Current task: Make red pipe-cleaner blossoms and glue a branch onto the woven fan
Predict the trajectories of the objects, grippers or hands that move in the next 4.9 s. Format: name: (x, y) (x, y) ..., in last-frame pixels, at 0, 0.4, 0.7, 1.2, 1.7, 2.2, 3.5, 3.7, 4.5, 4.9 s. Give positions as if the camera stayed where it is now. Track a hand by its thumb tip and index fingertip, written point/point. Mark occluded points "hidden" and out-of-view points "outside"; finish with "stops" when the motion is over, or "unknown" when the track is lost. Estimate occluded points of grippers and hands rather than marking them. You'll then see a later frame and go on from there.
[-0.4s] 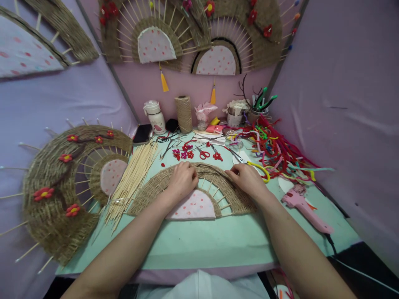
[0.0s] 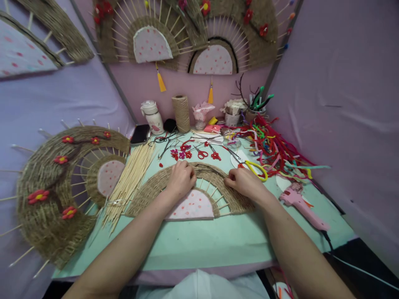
right hand: (227, 178)/(230, 183) (228, 180)/(230, 184) (228, 180)/(230, 184) (228, 179)/(230, 184) (231, 169)/(234, 177) (236, 165)/(239, 172) (249, 174)/(254, 173) (247, 172)/(252, 173) (251, 172)/(256, 175) (252, 176)/(255, 170)

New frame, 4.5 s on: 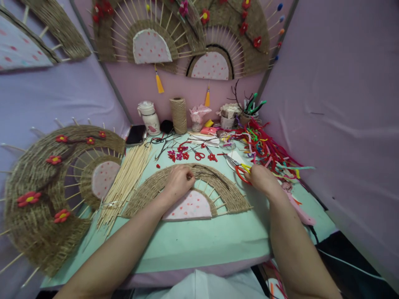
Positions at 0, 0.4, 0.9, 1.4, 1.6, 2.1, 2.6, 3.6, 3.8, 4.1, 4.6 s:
large scissors with red and yellow handles: (242, 169) (245, 169) (245, 203) (243, 201) (242, 201) (238, 196) (234, 191) (228, 186) stops
right hand: (246, 173)/(251, 175) (247, 177)/(250, 171) (238, 203)/(246, 212) (235, 200)/(249, 210) (234, 200)/(247, 209) (232, 199)/(246, 205) (226, 194)/(238, 198) (221, 190)/(232, 194) (222, 191)/(230, 196) (220, 188)/(234, 193) (215, 189)/(237, 190)

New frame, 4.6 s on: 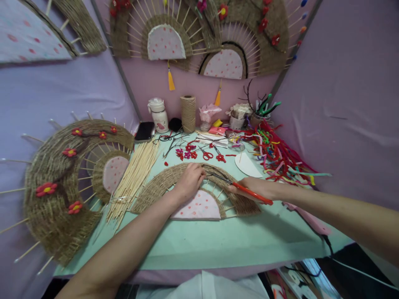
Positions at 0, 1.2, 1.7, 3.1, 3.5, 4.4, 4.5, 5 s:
large scissors with red and yellow handles: (243, 189) (245, 165) (249, 166) (249, 165) (248, 165) (257, 165) stops
dark forked branch: (218, 173) (229, 180) (227, 179) (228, 178) (228, 179) (219, 173) stops
left hand: (205, 174)/(206, 177) (219, 179)/(220, 181) (214, 171)/(214, 174) (219, 174)/(219, 176) (220, 175)/(220, 178) (209, 172)/(211, 171) (211, 173)/(212, 173) (211, 172)/(211, 175)
right hand: (226, 190)/(248, 192) (245, 166)/(251, 165) (247, 167)/(254, 165) (247, 166)/(253, 165) (246, 166)/(253, 165) (224, 181)/(224, 179) (223, 182)/(224, 181) (224, 179)/(225, 182)

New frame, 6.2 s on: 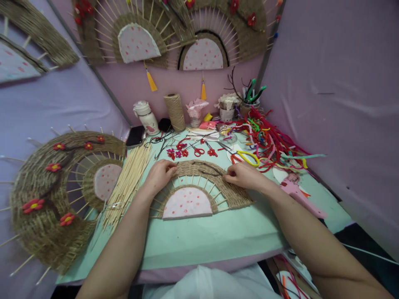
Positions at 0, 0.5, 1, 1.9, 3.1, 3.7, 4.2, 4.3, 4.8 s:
left hand: (176, 167)/(177, 168) (183, 168)/(183, 168) (176, 165)/(177, 165) (172, 165)/(173, 167) (188, 165)/(189, 169) (187, 166)/(188, 168) (154, 160)/(157, 159) (150, 162)/(153, 160) (150, 157)/(152, 155)
right hand: (224, 176)/(232, 181) (217, 173)/(217, 174) (215, 174)/(214, 176) (222, 164)/(222, 167) (223, 164)/(223, 167) (224, 163)/(224, 166) (226, 162)/(226, 165) (227, 160)/(227, 163) (216, 148)/(216, 151)

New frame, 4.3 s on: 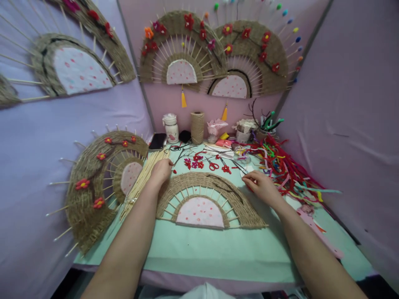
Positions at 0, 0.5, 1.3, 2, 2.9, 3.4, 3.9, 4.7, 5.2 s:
large scissors with red and yellow handles: (248, 174) (248, 174) (248, 174) (248, 174) (255, 178) (253, 177) (250, 173) (249, 170) (235, 178)
long thin twig: (221, 154) (221, 154) (219, 155) (227, 155) (194, 141) (170, 118) (152, 113) (196, 130) (215, 147)
left hand: (170, 166)/(173, 166) (171, 162)/(172, 161) (201, 156)/(202, 158) (213, 151)/(212, 152) (178, 156)/(178, 157) (170, 152)/(169, 146) (168, 152)/(163, 143) (184, 160)/(182, 157) (207, 161)/(205, 157)
right hand: (244, 178)/(243, 181) (236, 164)/(235, 168) (240, 169)/(239, 172) (243, 169)/(242, 172) (257, 173)/(256, 174) (256, 182)/(256, 181) (248, 176)/(248, 175) (237, 168)/(242, 166) (226, 183)/(228, 179)

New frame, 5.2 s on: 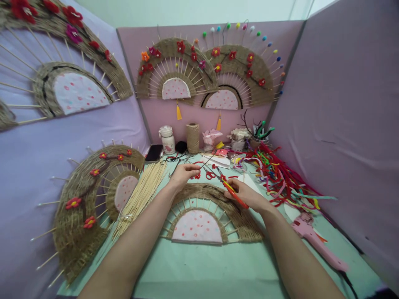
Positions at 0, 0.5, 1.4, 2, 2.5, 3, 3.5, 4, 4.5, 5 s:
long thin twig: (211, 158) (222, 164) (233, 169) stops
short thin twig: hidden hidden (179, 166) (173, 169) (172, 167) (172, 166) (180, 160) (205, 169) stops
left hand: (202, 172)/(201, 168) (207, 171)/(206, 166) (181, 167)/(183, 165) (170, 177)/(169, 176) (169, 174)/(170, 174) (169, 173)/(170, 174) (180, 165)/(181, 162) (200, 172)/(204, 173) stops
right hand: (223, 194)/(225, 189) (222, 190)/(226, 189) (226, 184)/(235, 189) (228, 184)/(237, 190) (227, 184)/(236, 190) (228, 184)/(237, 190) (223, 188)/(232, 191) (222, 192)/(230, 193) (222, 194)/(228, 191) (221, 190)/(231, 194)

